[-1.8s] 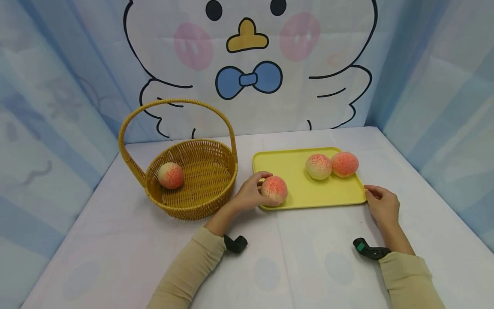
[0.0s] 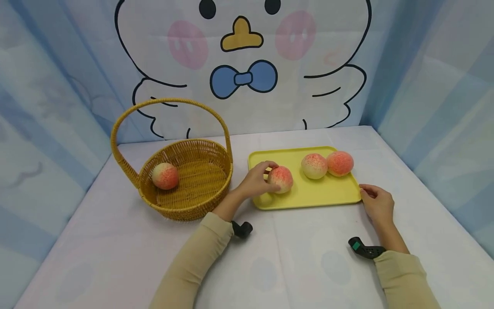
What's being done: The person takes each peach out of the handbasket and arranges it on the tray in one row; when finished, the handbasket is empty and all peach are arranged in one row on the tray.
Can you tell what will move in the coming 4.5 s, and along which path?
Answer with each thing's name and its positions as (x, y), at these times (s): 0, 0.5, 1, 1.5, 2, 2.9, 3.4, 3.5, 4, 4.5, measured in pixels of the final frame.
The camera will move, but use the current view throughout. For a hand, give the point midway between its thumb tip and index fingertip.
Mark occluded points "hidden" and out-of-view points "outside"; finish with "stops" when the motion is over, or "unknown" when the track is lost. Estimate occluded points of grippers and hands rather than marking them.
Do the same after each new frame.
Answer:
pink and yellow peach: (280, 179) (286, 173) (290, 171) stops
left hand: (281, 177) (287, 171) (290, 168) (292, 167) (293, 167) (273, 163) (241, 166) (234, 166) (197, 162) (182, 169)

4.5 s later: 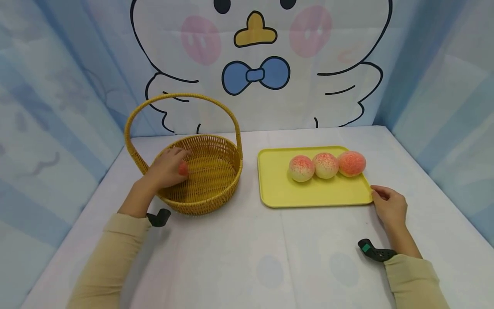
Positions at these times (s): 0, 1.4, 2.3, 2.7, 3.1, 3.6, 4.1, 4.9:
pink and yellow peach: (178, 169) (187, 168) (215, 163) (236, 167) (263, 171) (277, 182) (278, 186) (277, 190)
left hand: (192, 164) (196, 168) (222, 166) (244, 170) (270, 174) (283, 185) (284, 186) (283, 189)

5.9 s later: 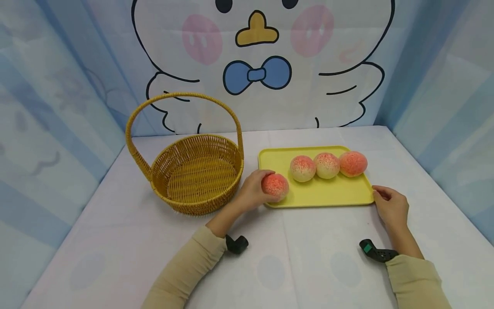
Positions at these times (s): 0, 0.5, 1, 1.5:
pink and yellow peach: (275, 187) (274, 181) (275, 174) (276, 171)
left hand: (278, 185) (277, 179) (277, 171) (278, 168)

